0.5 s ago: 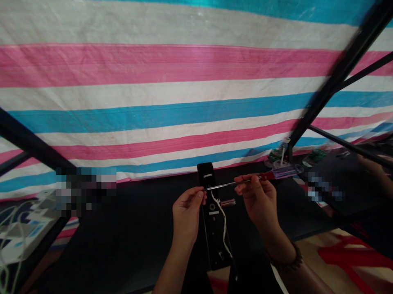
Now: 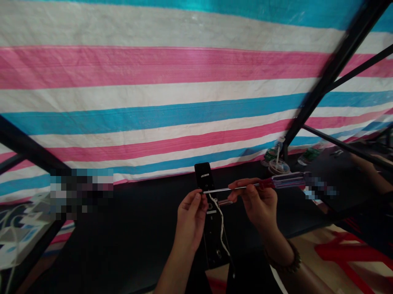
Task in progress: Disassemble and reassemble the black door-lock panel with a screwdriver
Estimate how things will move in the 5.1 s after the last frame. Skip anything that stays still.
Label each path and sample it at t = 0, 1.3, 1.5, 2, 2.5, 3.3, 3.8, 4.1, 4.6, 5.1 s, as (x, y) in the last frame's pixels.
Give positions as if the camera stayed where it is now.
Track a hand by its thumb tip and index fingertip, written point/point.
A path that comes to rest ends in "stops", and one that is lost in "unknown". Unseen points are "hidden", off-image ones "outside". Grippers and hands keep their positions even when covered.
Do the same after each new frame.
screwdriver with purple and red handle: (259, 185) (219, 151) (217, 151) (215, 151) (213, 148) (212, 150) (226, 155) (256, 178) (260, 217) (254, 220)
left hand: (201, 194)/(200, 192) (205, 213)/(200, 202) (204, 214)/(199, 203) (205, 213)/(199, 203) (205, 213)/(199, 203) (205, 214)/(198, 204) (207, 213)/(199, 203) (188, 216)/(188, 209) (188, 217)/(186, 218) (202, 214)/(200, 214)
right hand: (249, 187)/(240, 187) (212, 153)/(211, 157) (210, 154)/(210, 157) (207, 153)/(210, 157) (206, 152)/(210, 152) (207, 154)/(207, 156) (216, 156)/(216, 158) (250, 172)/(246, 176) (253, 214)/(247, 213) (245, 218)/(239, 217)

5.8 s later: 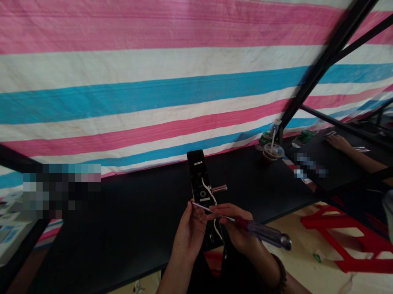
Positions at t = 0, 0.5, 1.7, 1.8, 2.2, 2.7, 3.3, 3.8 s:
screwdriver with purple and red handle: (241, 223) (212, 181) (195, 163) (197, 165) (200, 170) (203, 174) (201, 168) (218, 194)
left hand: (194, 202)/(194, 201) (199, 209)/(194, 199) stops
right hand: (221, 218)/(214, 215) (203, 180)/(199, 183) (189, 171)/(188, 169) (190, 170)/(191, 171) (193, 174)/(191, 175) (194, 176)/(193, 177) (192, 171)/(191, 175) (203, 188)/(201, 186)

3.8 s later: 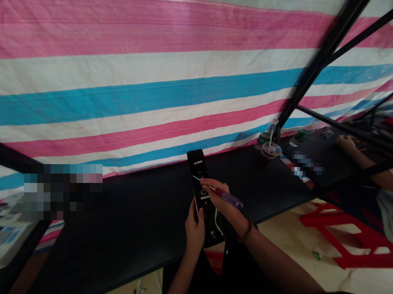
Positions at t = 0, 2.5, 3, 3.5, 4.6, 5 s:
screwdriver with purple and red handle: (218, 192) (232, 181) (232, 181) (232, 181) (249, 180) (247, 180)
right hand: (204, 186)/(201, 184) (234, 184)/(234, 185) (234, 185)/(234, 186) (233, 185)/(234, 185) (245, 180)/(244, 183) (244, 180)/(242, 183)

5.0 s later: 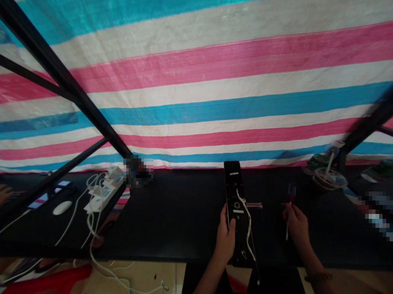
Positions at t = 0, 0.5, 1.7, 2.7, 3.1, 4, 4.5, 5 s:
screwdriver with purple and red handle: (290, 205) (292, 206) (253, 185) (252, 180) (279, 190) (275, 161) (251, 150) (247, 151)
left hand: (232, 218)/(227, 205) (231, 216)/(226, 204) (233, 217)/(227, 204) (234, 217)/(228, 204) (225, 203)/(221, 195) (209, 211)/(212, 209) (235, 229)/(231, 212) (234, 229)/(231, 211)
right hand: (287, 203)/(283, 207) (289, 202)/(288, 207) (244, 185)/(236, 188) (242, 180)/(236, 186) (272, 187)/(266, 190) (264, 159)/(257, 165) (244, 152)/(241, 156) (242, 153)/(239, 157)

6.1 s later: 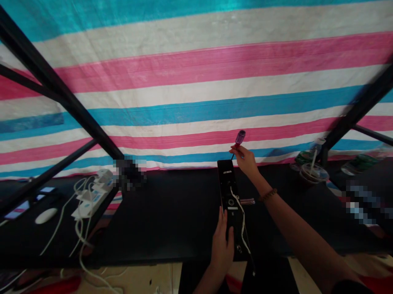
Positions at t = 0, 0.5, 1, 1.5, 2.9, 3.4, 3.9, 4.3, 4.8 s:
screwdriver with purple and red handle: (237, 145) (237, 145) (236, 145) (236, 144) (248, 147) (246, 149) (245, 147) (244, 147) (252, 150)
right hand: (233, 150)/(231, 150) (233, 148)/(230, 149) (231, 148)/(229, 148) (232, 149)/(229, 152) (239, 150)/(236, 151) (237, 153)/(235, 153) (237, 152)/(237, 150) (237, 151)/(234, 150) (242, 150)/(239, 151)

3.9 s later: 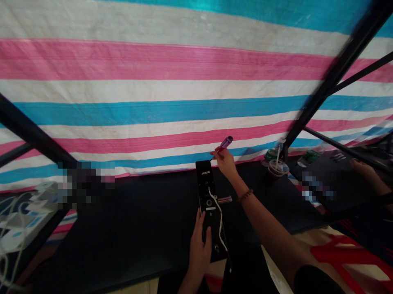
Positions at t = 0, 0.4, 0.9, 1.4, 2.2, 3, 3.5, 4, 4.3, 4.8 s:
screwdriver with purple and red handle: (220, 149) (219, 148) (226, 151) (239, 171) (243, 195) (235, 191) (235, 191) (235, 191) (235, 191) hidden
black lock back cover plate: (210, 207) (210, 207) (210, 207) (210, 207) (210, 207) (212, 207) (239, 207) (277, 214) (261, 204) (255, 200)
small brass lock mechanism plate: hidden hidden hidden hidden hidden hidden (211, 207) (205, 210) (188, 238) (192, 235)
left hand: (207, 227)/(204, 212) (207, 227)/(204, 212) (207, 227)/(204, 213) (197, 204)/(195, 196) (183, 214)/(183, 216) (174, 233)/(174, 231) (205, 218)/(204, 207) (202, 209)/(201, 202) (187, 234)/(186, 228) (190, 233)/(190, 225)
right hand: (213, 153)/(213, 151) (213, 153)/(211, 151) (218, 152)/(216, 152) (235, 170)/(231, 170) (241, 197)/(242, 201) (207, 184)/(204, 183) (239, 219)/(237, 212) (272, 182)/(267, 180) (252, 182)/(249, 182) (227, 188)/(224, 181)

